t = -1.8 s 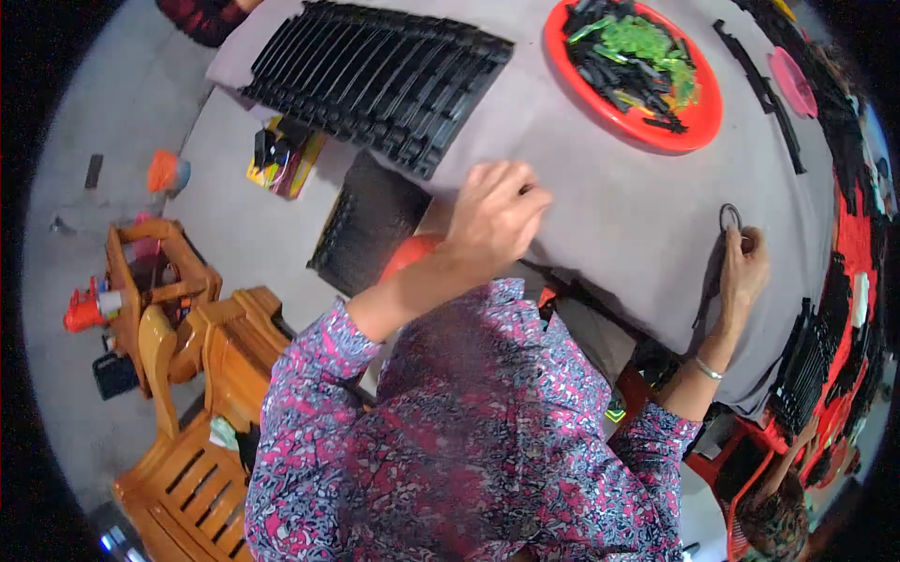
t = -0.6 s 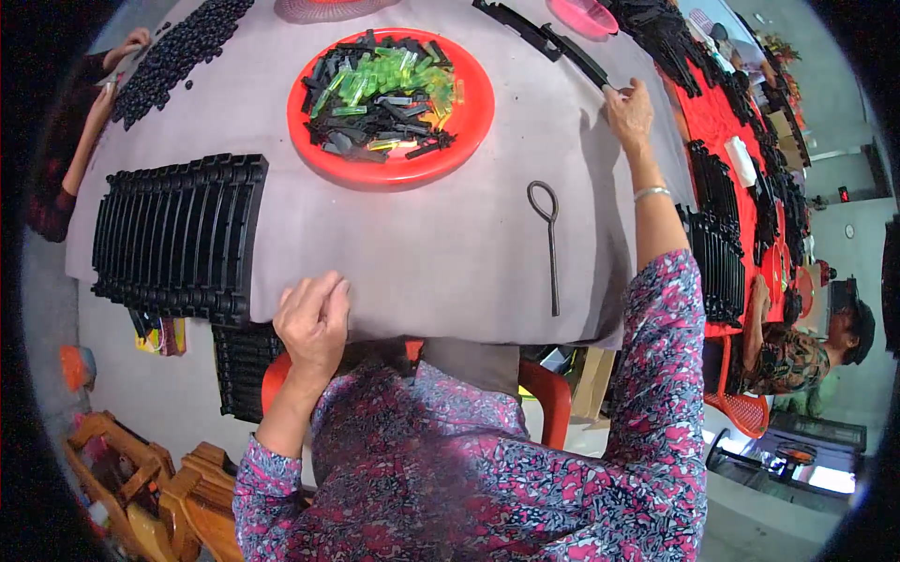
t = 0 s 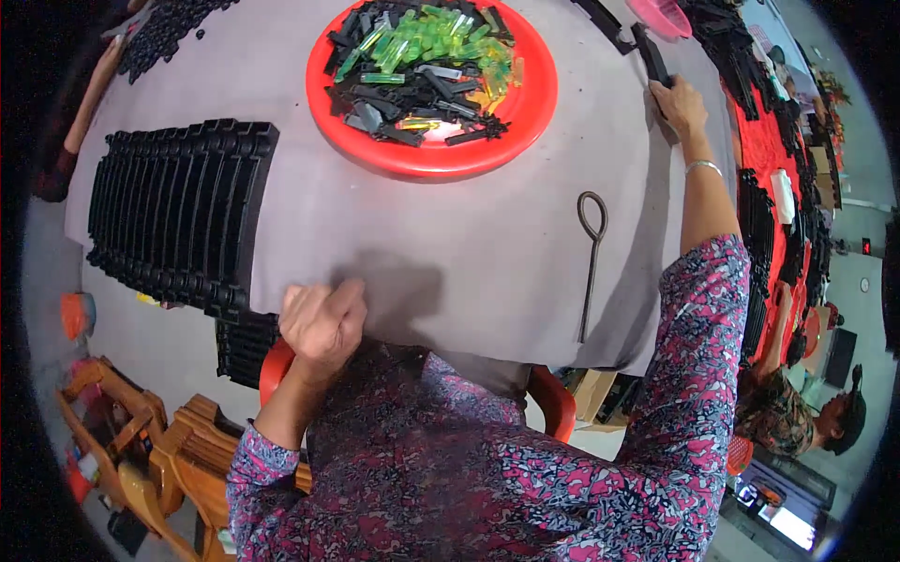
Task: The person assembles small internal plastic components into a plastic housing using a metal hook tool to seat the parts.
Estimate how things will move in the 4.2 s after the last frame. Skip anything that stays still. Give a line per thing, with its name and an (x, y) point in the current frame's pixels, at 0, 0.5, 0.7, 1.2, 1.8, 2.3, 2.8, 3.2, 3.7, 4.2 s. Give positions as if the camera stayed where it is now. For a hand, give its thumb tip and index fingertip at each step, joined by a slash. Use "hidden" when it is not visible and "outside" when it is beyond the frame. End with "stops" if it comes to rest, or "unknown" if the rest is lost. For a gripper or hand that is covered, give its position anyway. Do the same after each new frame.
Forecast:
long black plastic housing: (654, 66) (543, 195) (464, 267) (464, 282) (462, 295) (450, 307) (447, 325) (438, 318) (441, 314) (446, 314)
translucent green plastic vial: hidden hidden hidden hidden hidden (508, 82) (466, 297) (448, 298) stops
left hand: (347, 290)/(356, 285) (376, 301)/(354, 269) (418, 281)/(388, 213) (434, 276)/(430, 244) (435, 286)/(432, 256) (422, 306)/(416, 275) (425, 310)/(444, 263) (407, 290)/(449, 260) (431, 294)/(457, 265) (447, 296)/(461, 278)
right hand: (650, 82)/(667, 81) (576, 236)/(593, 210) (520, 281)/(520, 264) (536, 257)/(543, 243) (486, 70)/(501, 69) (529, 100)/(527, 113) (498, 312)/(492, 291) (476, 311)/(473, 295) (474, 302)/(472, 291) (473, 300)/(469, 291)

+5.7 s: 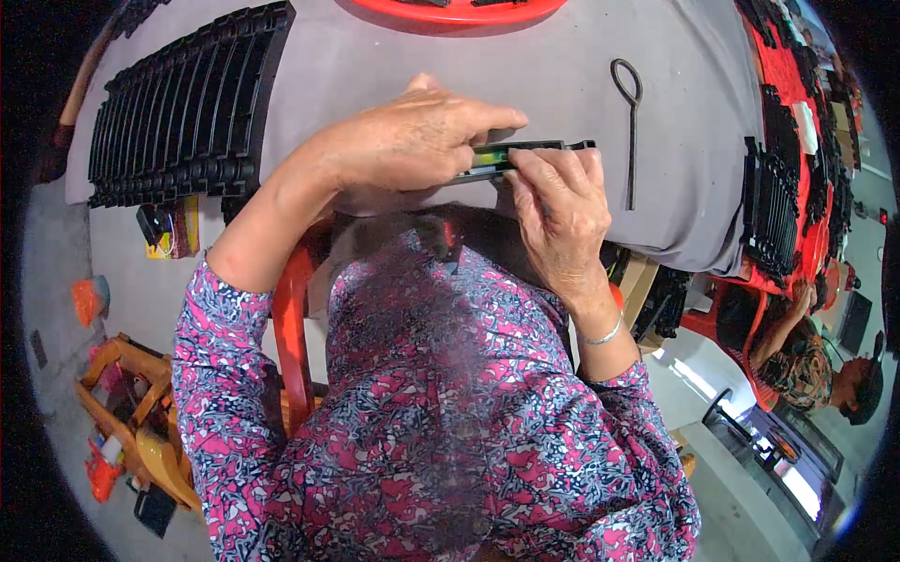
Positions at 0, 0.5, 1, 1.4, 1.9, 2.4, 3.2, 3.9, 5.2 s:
metal hook tool with loop handle: (633, 132) (633, 132) (633, 132) (633, 132) (630, 131) (668, 132) (585, 116) (620, 132) hidden
long black plastic housing: (492, 160) (495, 171) (486, 169) (486, 168) (488, 145) (491, 141) (491, 137) (492, 140) (494, 144)
translucent green plastic vial: (488, 159) (491, 167) (480, 165) (481, 161) (486, 138) stops
left hand: (464, 156)/(508, 121) (464, 174)/(500, 133) (451, 176)/(502, 133) (429, 198)/(452, 126) (447, 158)/(462, 120) (456, 161)/(466, 123) (475, 166)/(467, 122) (467, 168)/(466, 125) (458, 167)/(452, 127)
right hand: (518, 174)/(516, 155) (513, 189)/(513, 165) (500, 190)/(500, 165) (544, 179)/(552, 157) (627, 104)/(640, 92) (686, 109)/(669, 102) (615, 55)/(591, 114) (656, 88)/(622, 143) outside

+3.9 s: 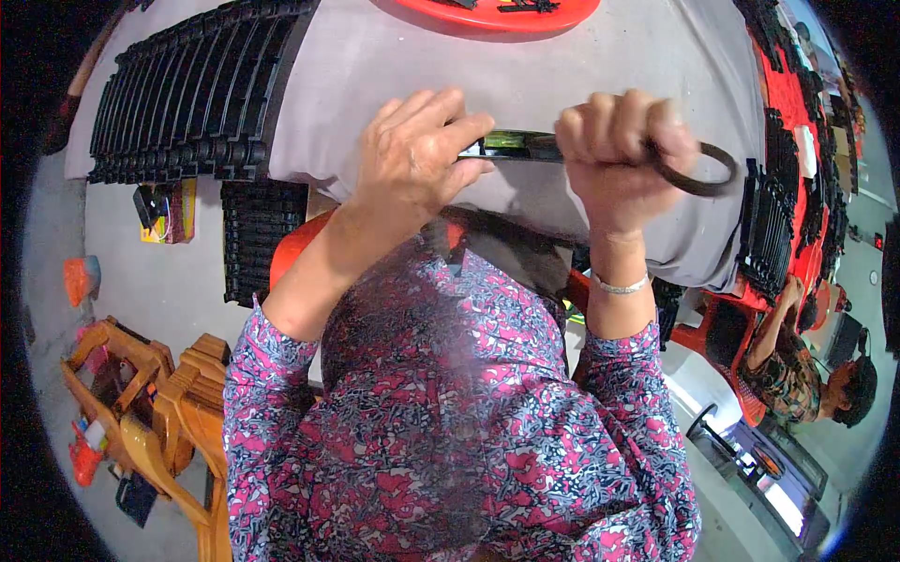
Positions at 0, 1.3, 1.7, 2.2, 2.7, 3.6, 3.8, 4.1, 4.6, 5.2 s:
small black plastic cover clip: hidden hidden outside (496, 97) (525, 133) (510, 144) stops
left hand: (479, 171)/(483, 128) (470, 169)/(468, 129) (473, 170)/(473, 130) (466, 113)/(465, 68) (486, 139)/(512, 117) (474, 165)/(485, 116) (475, 166)/(485, 108) (476, 172)/(489, 108) (477, 173)/(494, 107) (469, 177)/(479, 137)
right hand: (676, 109)/(637, 157) (475, 2)/outside outside (508, 98)/(492, 98) (547, 127)/(524, 135) (538, 142)/(540, 142) (530, 140)/(536, 141) (539, 140)/(541, 138) (537, 142)/(542, 142) (539, 140)/(544, 132)

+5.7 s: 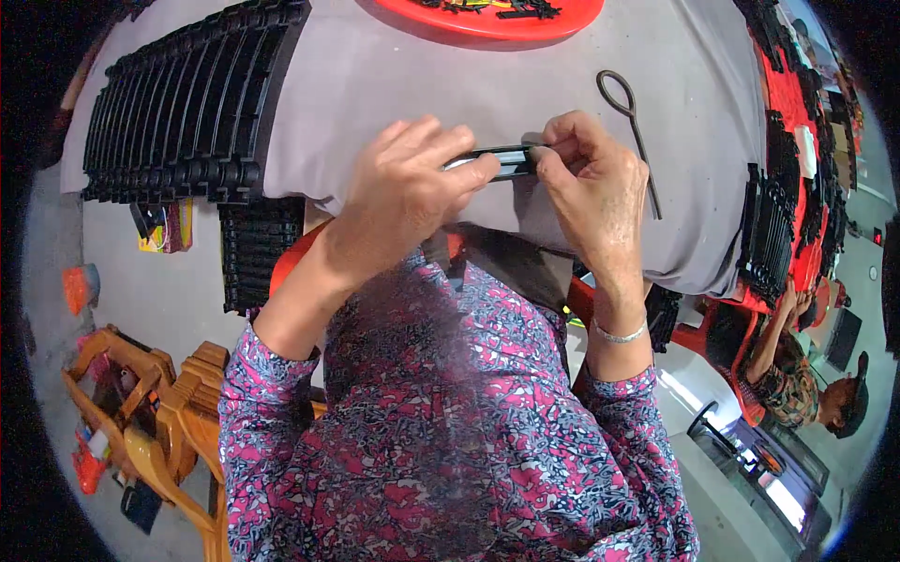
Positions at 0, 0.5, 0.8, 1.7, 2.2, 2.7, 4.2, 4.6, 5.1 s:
metal hook tool with loop handle: (640, 142) (640, 142) (640, 142) (640, 142) (625, 146) (693, 153) (655, 152) stops
left hand: (465, 186)/(484, 168) (457, 189)/(479, 166) (457, 193)/(477, 171) (465, 196)/(480, 171) (489, 186)/(508, 168) (490, 182)/(518, 159) (491, 198)/(521, 167) stops
right hand: (547, 155)/(553, 143) (504, 190)/(504, 171) (501, 190)/(502, 171) (575, 155)/(582, 135) (622, 123)/(630, 110) (734, 128)/(715, 137) (716, 114)/(672, 160) (705, 106)/(663, 157) (695, 108)/(658, 163)

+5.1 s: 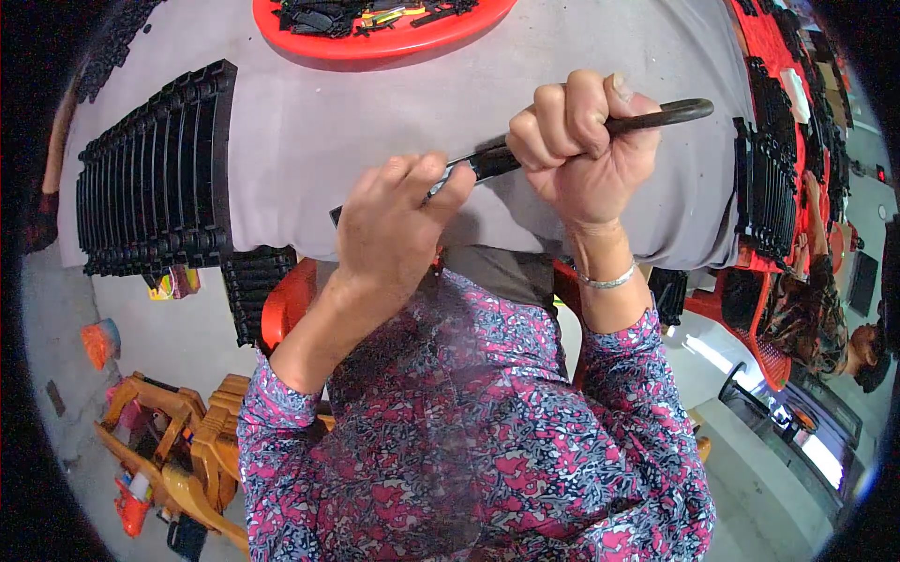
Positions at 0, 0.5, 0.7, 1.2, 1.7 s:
metal hook tool with loop handle: (584, 132) (584, 131) (585, 129) (579, 125) (584, 99)
long black plastic housing: (454, 176) (454, 176) (451, 176) (451, 171) (431, 158)
left hand: (444, 206)/(464, 173) (453, 193)/(452, 172) (450, 188)/(445, 173) (448, 189)/(450, 169) (416, 174)/(447, 145)
right hand: (631, 71)/(600, 143) (619, 80)/(591, 143) (638, 76)/(605, 136) (623, 76)/(597, 135) (599, 54)/(560, 102)

